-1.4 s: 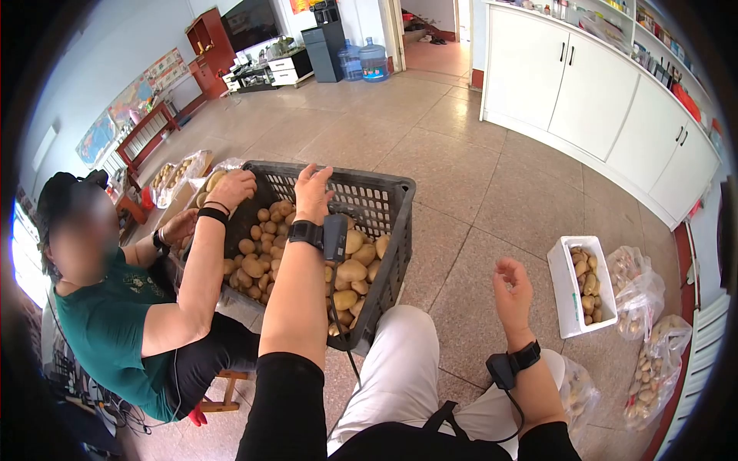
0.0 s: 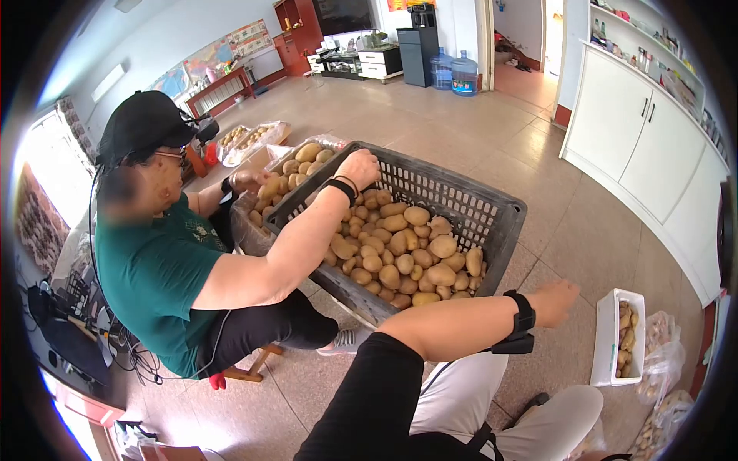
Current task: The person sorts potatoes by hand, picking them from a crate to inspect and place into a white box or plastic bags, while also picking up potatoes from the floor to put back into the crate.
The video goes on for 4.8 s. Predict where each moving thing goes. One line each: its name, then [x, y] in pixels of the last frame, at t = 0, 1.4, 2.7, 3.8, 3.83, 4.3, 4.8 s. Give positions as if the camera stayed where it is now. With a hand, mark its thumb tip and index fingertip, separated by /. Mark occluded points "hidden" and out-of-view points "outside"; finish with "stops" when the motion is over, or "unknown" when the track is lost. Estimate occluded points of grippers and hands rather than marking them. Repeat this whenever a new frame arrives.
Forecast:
left hand: [559, 315]/[569, 291] [560, 312]/[576, 287] [568, 307]/[563, 283] [564, 303]/[568, 280] [563, 303]/[567, 280] [559, 297]/[562, 274] [556, 297]/[568, 280]

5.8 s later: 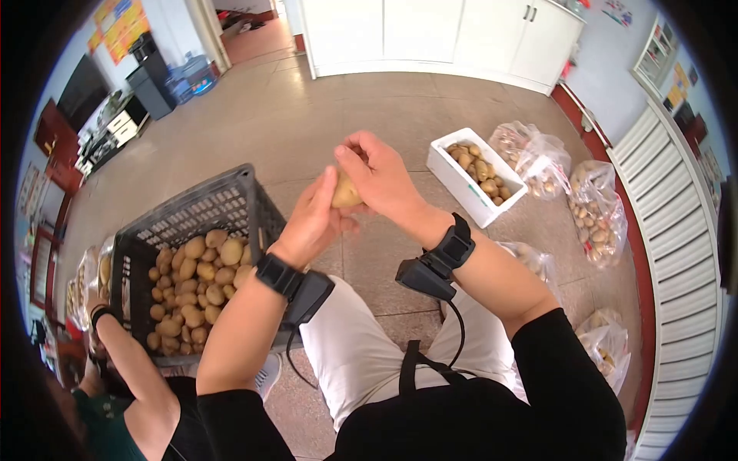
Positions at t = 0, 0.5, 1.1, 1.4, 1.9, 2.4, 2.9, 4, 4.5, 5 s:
small oval potato: [346, 190] [338, 179] [198, 203] hidden hidden hidden hidden hidden hidden hidden
left hand: [333, 166]/[363, 175] [347, 186]/[332, 163] [205, 203]/[201, 198] [183, 241]/[179, 237] [503, 356]/[509, 326] unknown
right hand: [343, 152]/[347, 152] [355, 163]/[348, 173] [469, 195]/[460, 184] [508, 161]/[500, 157] [534, 78]/[526, 68] unknown

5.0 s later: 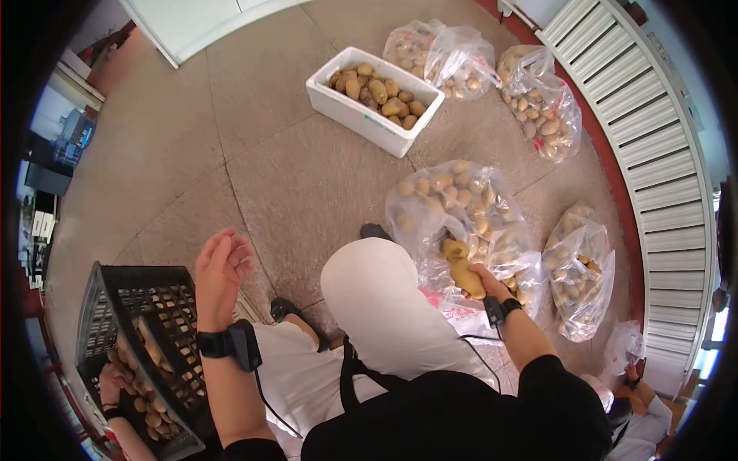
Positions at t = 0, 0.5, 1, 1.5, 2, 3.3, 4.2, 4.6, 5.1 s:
large knobby yellow potato: [462, 271] [266, 183] [208, 223] [197, 224] [193, 217] [87, 344] [135, 378] stops
left hand: [226, 239]/[234, 229] [176, 226]/[196, 213] [179, 219]/[194, 212] [163, 229]/[171, 220] [160, 227]/[171, 208] [70, 327]/[79, 317] [159, 346]/[146, 337] [323, 320]/[310, 319] [314, 321]/[306, 326]
right hand: [468, 263]/[456, 270] [258, 202]/[267, 172] [228, 240]/[202, 205] [202, 218]/[216, 219] [212, 240]/[212, 199] [232, 189]/[237, 170] [253, 208]/[254, 195] [263, 236]/[262, 225] [297, 271]/[293, 261]

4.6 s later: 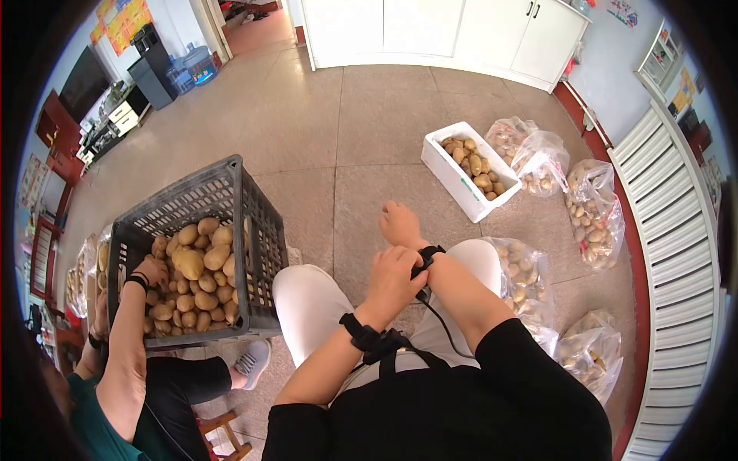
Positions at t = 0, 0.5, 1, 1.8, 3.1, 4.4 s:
left hand: [423, 270]/[418, 264] [401, 282]/[395, 282] [406, 293]/[395, 288] [414, 301]/[409, 287] [394, 290]/[399, 277] [355, 189]/[358, 194]
right hand: [382, 217]/[384, 209] [383, 259]/[382, 251] [372, 242]/[376, 234] [385, 296]/[385, 292] [362, 321]/[357, 315] [480, 296]/[478, 299]

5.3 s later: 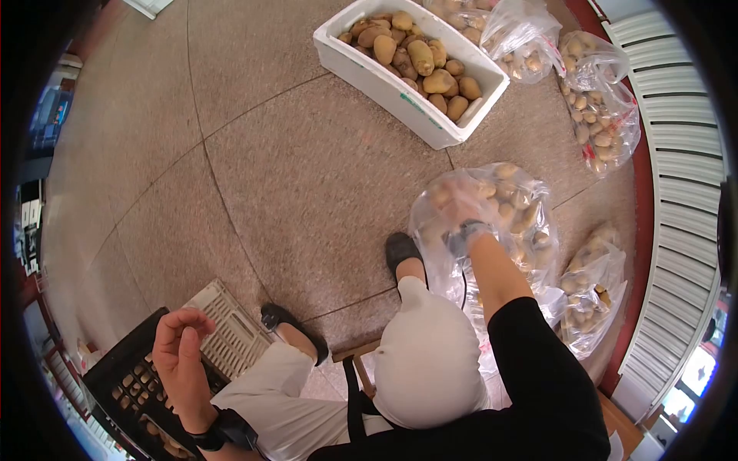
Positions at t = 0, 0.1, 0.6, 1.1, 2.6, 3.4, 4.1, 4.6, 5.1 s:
smooth oval yellow potato: hidden hidden hidden hidden hidden [223, 442] [247, 428] [201, 363] [171, 409]
long brownish potato: hidden hidden hidden hidden [526, 326] [159, 418] [176, 405] [203, 421] [220, 437]
left hand: [189, 329]/[195, 317] [190, 331]/[195, 319] [189, 341]/[195, 329] [196, 337]/[201, 326] [187, 392]/[195, 381] [164, 426]/[161, 381] [156, 409]/[152, 375] [158, 403]/[192, 407] [154, 410]/[196, 415]
right hand: [449, 197]/[449, 181] [442, 200]/[442, 185] [458, 273]/[459, 263] [464, 254]/[467, 252] [519, 343]/[523, 318] [160, 438]/[154, 398] [195, 423]/[192, 391] [188, 375]/[183, 326] [192, 427]/[148, 387]

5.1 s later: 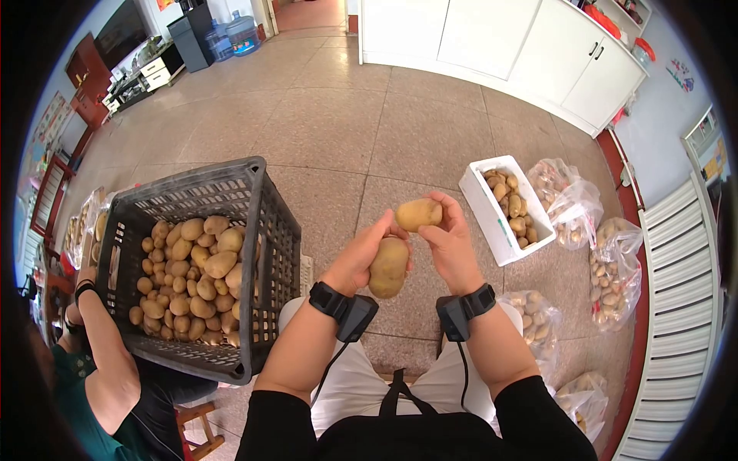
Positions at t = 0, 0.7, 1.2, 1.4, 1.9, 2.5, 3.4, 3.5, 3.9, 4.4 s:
smooth oval yellow potato: [419, 214] [400, 213] [406, 218] [405, 221] [378, 198] [363, 234] [383, 263] [379, 255] [354, 127] [178, 222]
long brownish potato: [389, 266] [387, 264] [388, 267] [388, 267] [385, 247] [421, 228] [401, 220] [394, 211] [340, 49] [162, 215]
left hand: [387, 212]/[407, 236] [393, 217]/[400, 212] [400, 226]/[402, 205] [395, 218]/[403, 209] [378, 208]/[364, 187] [341, 197]/[360, 210] [385, 213]/[404, 225] [376, 205]/[395, 213] [285, 55]/[335, 64] [167, 208]/[162, 218]
right hand: [424, 228]/[431, 196] [421, 229]/[424, 197] [423, 224]/[420, 202] [414, 237]/[419, 199] [385, 254]/[395, 220] [443, 211]/[408, 216] [433, 234]/[438, 203] [442, 224]/[445, 201] [430, 224]/[431, 205] [436, 225]/[437, 207]

